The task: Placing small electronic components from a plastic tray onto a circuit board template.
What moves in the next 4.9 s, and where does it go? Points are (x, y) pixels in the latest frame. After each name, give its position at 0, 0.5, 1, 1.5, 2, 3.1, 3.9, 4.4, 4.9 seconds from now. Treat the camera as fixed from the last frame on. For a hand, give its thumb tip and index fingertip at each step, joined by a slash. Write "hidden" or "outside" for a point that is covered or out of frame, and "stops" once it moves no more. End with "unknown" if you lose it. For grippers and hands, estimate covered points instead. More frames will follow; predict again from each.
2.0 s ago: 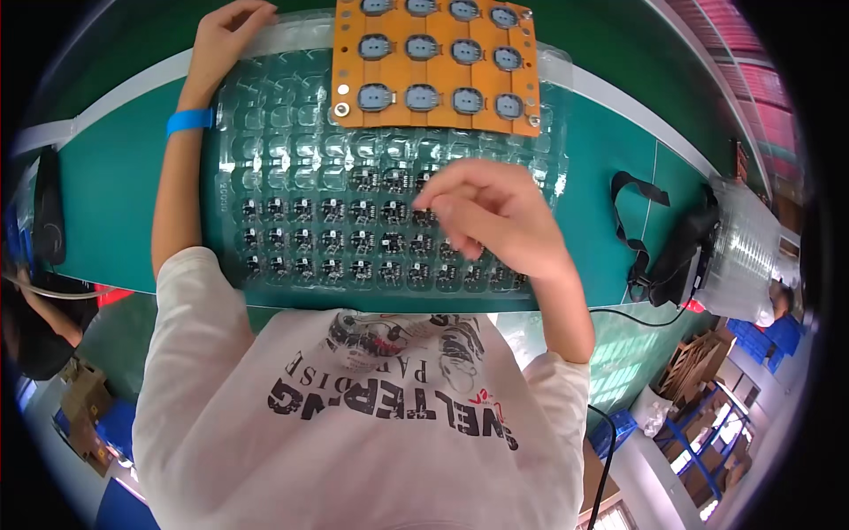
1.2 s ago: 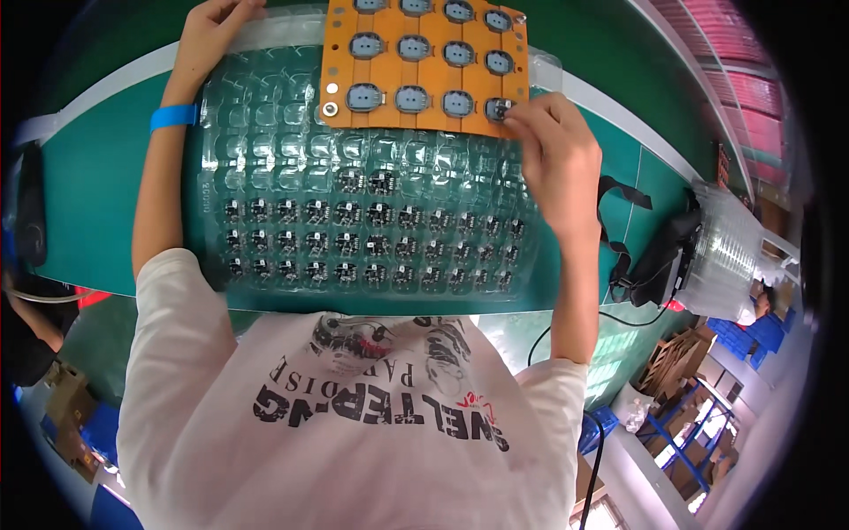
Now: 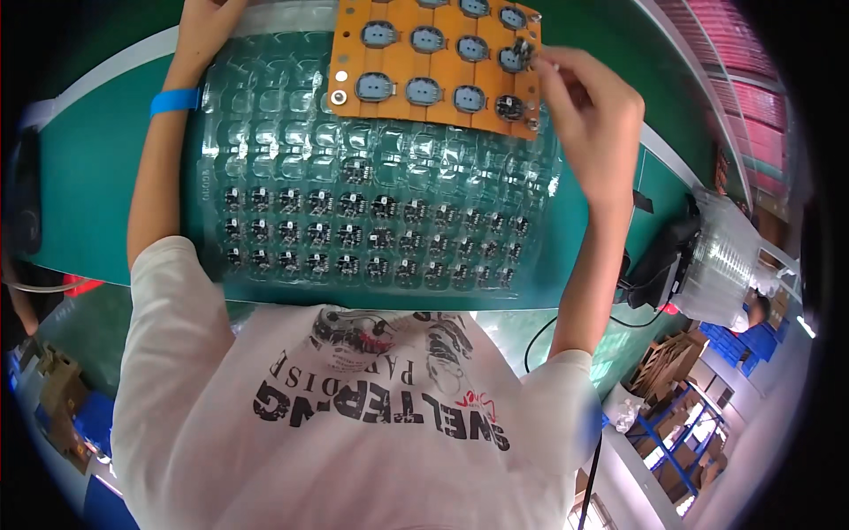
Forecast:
small round black circuit component: (523, 52) (506, 59) (496, 95) stops
small round black circuit component: (356, 171) (356, 171) (356, 171) (356, 171) (352, 169) (510, 31) (502, 50) stops
small round black circuit component: (520, 225) (520, 225) (520, 225) (520, 225) (520, 225) (520, 225) (520, 225) (511, 91) (458, 36)
left hand: outside outside (317, 4)/outside (324, 3)/outside (310, 5)/outside (318, 7)/outside (309, 4)/outside (297, 8)/outside (310, 11)/outside
right hand: (540, 64)/(537, 55) (521, 65)/(519, 59) (534, 30)/(541, 7) (519, 20)/(522, 16) (376, 187)/(382, 181) (529, 34)/(527, 26) (548, 201)/(549, 187) (532, 106)/(531, 92) (472, 34)/(473, 28)

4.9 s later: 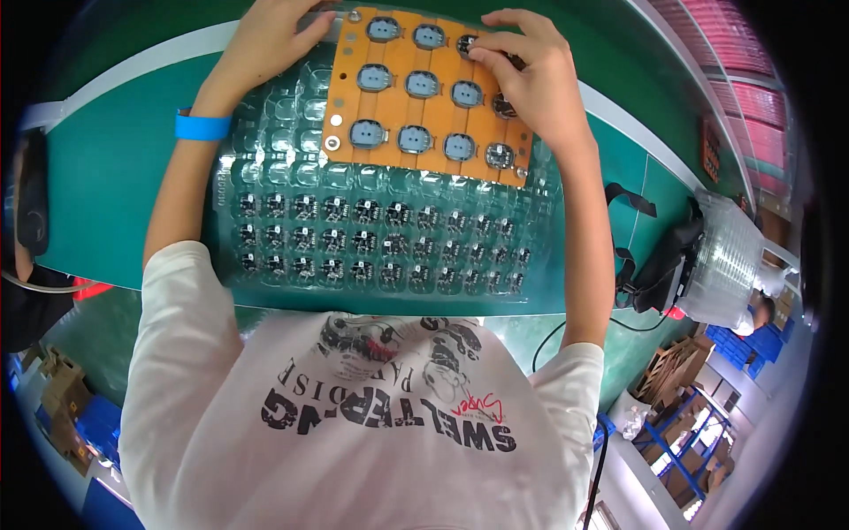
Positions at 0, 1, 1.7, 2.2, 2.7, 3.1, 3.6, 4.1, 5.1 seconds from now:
small round black circuit component: (504, 225) (503, 103) (464, 91) (464, 92) (456, 92) (460, 90) stops
small round black circuit component: (521, 256) (521, 256) (521, 256) (521, 256) (521, 256) (521, 256) (521, 256) (561, 204) hidden
right hand: (481, 45)/(482, 39) (519, 127)/(516, 115) (485, 104)/(484, 102) (497, 102)/(488, 96) (469, 95)/(474, 96) (477, 97)/(478, 97) (538, 238)/(537, 220) (574, 219)/(570, 204) (448, 68)/(462, 56)

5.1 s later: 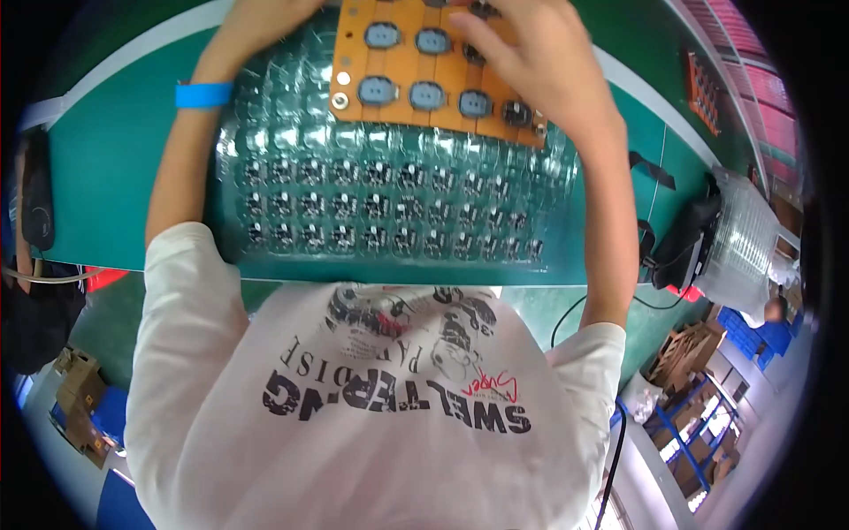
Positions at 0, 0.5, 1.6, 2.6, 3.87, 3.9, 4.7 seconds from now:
small round black circuit component: (517, 220) (518, 218) (521, 220) outside hidden hidden outside
small round black circuit component: (535, 248) (535, 248) (535, 248) (535, 248) (537, 254) (537, 251) (429, 38)
right hand: (458, 22)/(472, 11) (526, 242)/(525, 228) (529, 238)/(537, 235) outside (536, 274)/(543, 261) (538, 273)/(544, 261) (449, 46)/(453, 37)

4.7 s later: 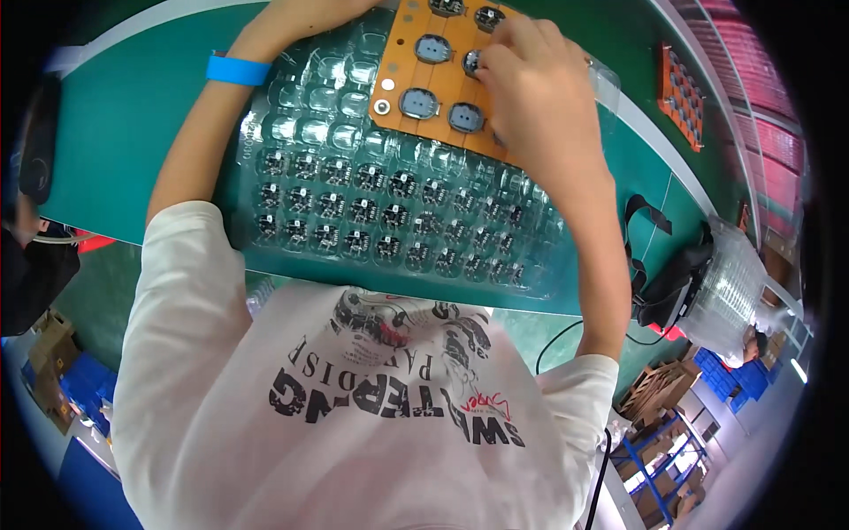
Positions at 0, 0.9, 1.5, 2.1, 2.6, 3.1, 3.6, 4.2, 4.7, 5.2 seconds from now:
small round black circuit component: (517, 274) (512, 271) (513, 132) (504, 131) stops
small round black circuit component: (516, 215) (516, 215) (516, 215) (516, 215) (517, 215) (470, 118) (465, 118) stops
small round black circuit component: (492, 208) (492, 208) (492, 208) (492, 208) (492, 208) (492, 208) (492, 208) (485, 164) (414, 102) hidden
right hand: (489, 72)/(495, 65) (500, 300)/(515, 298) (519, 150)/(530, 139) (520, 153)/(519, 140) (527, 229)/(533, 211) (487, 135)/(493, 130) (470, 127)/(477, 115) (508, 196)/(507, 185) (427, 123)/(439, 120) (434, 119)/(435, 121)

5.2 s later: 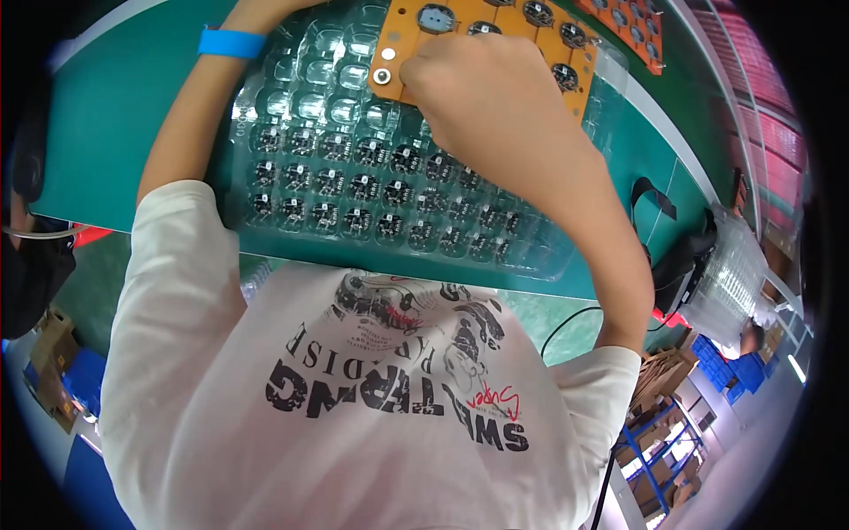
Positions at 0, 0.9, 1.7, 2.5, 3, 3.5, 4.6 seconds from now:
orange template board: (494, 46) (494, 46) (494, 46) (494, 46) (494, 46) (497, 59) (593, 44)
small round black circuit component: (552, 124) (552, 124) (552, 124) hidden hidden (552, 135) (620, 110)
small round black circuit component: (564, 77) (564, 77) (564, 77) hidden hidden (563, 89) (631, 80)
small round black circuit component: (572, 34) (572, 34) (572, 34) (572, 34) (572, 34) (572, 45) (640, 54)
small round black circuit component: (537, 13) (537, 13) hidden hidden hidden (537, 25) (620, 31)
small round black circuit component: (530, 56) (530, 56) (530, 56) hidden hidden (528, 69) (611, 56)
small round black circuit component: outside outside hidden hidden hidden (497, 6) (596, 7)
small round black circuit component: (484, 29) (484, 29) (484, 29) hidden hidden (485, 50) (586, 32)
small round black circuit component: (516, 108) (516, 108) (516, 108) hidden hidden (516, 119) (599, 87)
small round black circuit component: (471, 92) (471, 92) (471, 92) (471, 92) (472, 99) (473, 103) (573, 61)
small round black circuit component: hidden hidden (427, 81) (427, 81) (427, 81) (424, 88) (542, 35)
small round black circuit component: (511, 220) (511, 220) (511, 220) (440, 27) (436, 29) (439, 35) (557, 8)
right hand: (440, 92)/(441, 94) (446, 102)/(433, 96) (552, 208)/(568, 200) (466, 36)/(469, 31) (451, 35)/(458, 32) (613, 59)/(608, 48) (659, 58)/(645, 48)

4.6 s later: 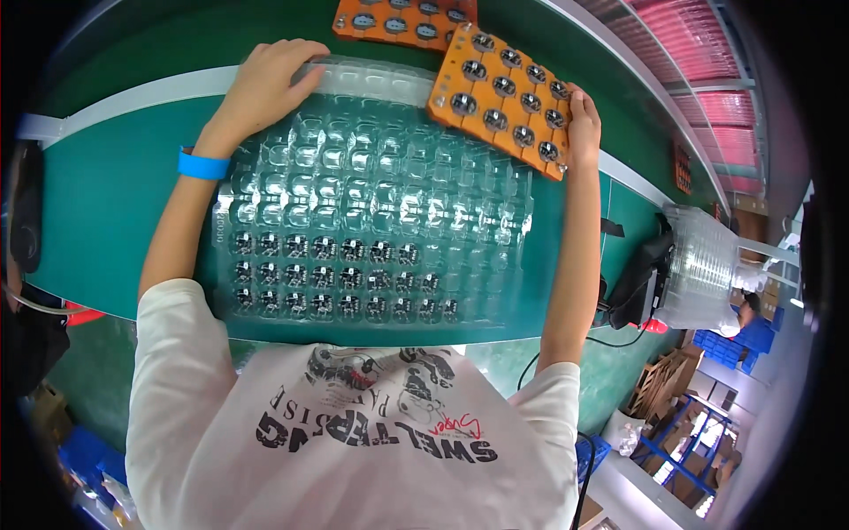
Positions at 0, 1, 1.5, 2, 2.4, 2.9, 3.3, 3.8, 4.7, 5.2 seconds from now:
orange template board: (511, 97) (535, 62) (518, 43) (475, 33) stops
orange template board: (405, 19) (405, 19) (405, 19) (405, 19) (405, 19) outside outside outside (581, 181) (510, 206)
small round black circuit component: (548, 151) (571, 104) (557, 77) hidden hidden hidden hidden hidden hidden hidden
small round black circuit component: (554, 118) (574, 80) (553, 50) hidden hidden hidden hidden hidden hidden hidden
small round black circuit component: (558, 90) (575, 61) hidden hidden hidden hidden hidden hidden hidden hidden
small round black circuit component: (536, 74) (558, 48) (531, 21) hidden hidden hidden hidden hidden hidden hidden
small round black circuit component: (531, 102) (553, 66) (534, 43) hidden hidden hidden hidden hidden hidden hidden
small round black circuit component: (511, 58) (536, 34) (510, 11) hidden hidden hidden hidden hidden hidden hidden
small round black circuit component: (483, 42) (513, 22) (485, 3) hidden hidden hidden hidden hidden hidden hidden
small round black circuit component: (504, 86) (531, 52) (512, 34) hidden hidden hidden hidden hidden hidden hidden
small round black circuit component: (524, 135) (549, 88) (536, 67) hidden hidden hidden hidden hidden hidden hidden
small round black circuit component: (495, 119) (525, 73) (513, 57) hidden hidden hidden hidden hidden hidden hidden
small round black circuit component: (463, 103) (500, 60) (488, 49) hidden hidden hidden hidden hidden hidden hidden
small round black circuit component: (474, 72) (507, 39) (486, 23) hidden hidden hidden hidden hidden hidden hidden
left hand: (315, 70)/(322, 51) (317, 74)/(323, 54) (317, 74)/(323, 53) (337, 82)/(337, 66) (319, 87)/(324, 70) (309, 88)/(317, 70) (321, 67)/(333, 58) (317, 87)/(324, 75) (249, 58)/(258, 42) (260, 56)/(271, 41)
right hand: (574, 89)/(561, 83) (587, 65)/(575, 61) (561, 23)/(556, 30) outside outside (295, 11)/outside (287, 11)/outside outside (479, 80)/(478, 91) (465, 128)/(477, 141)

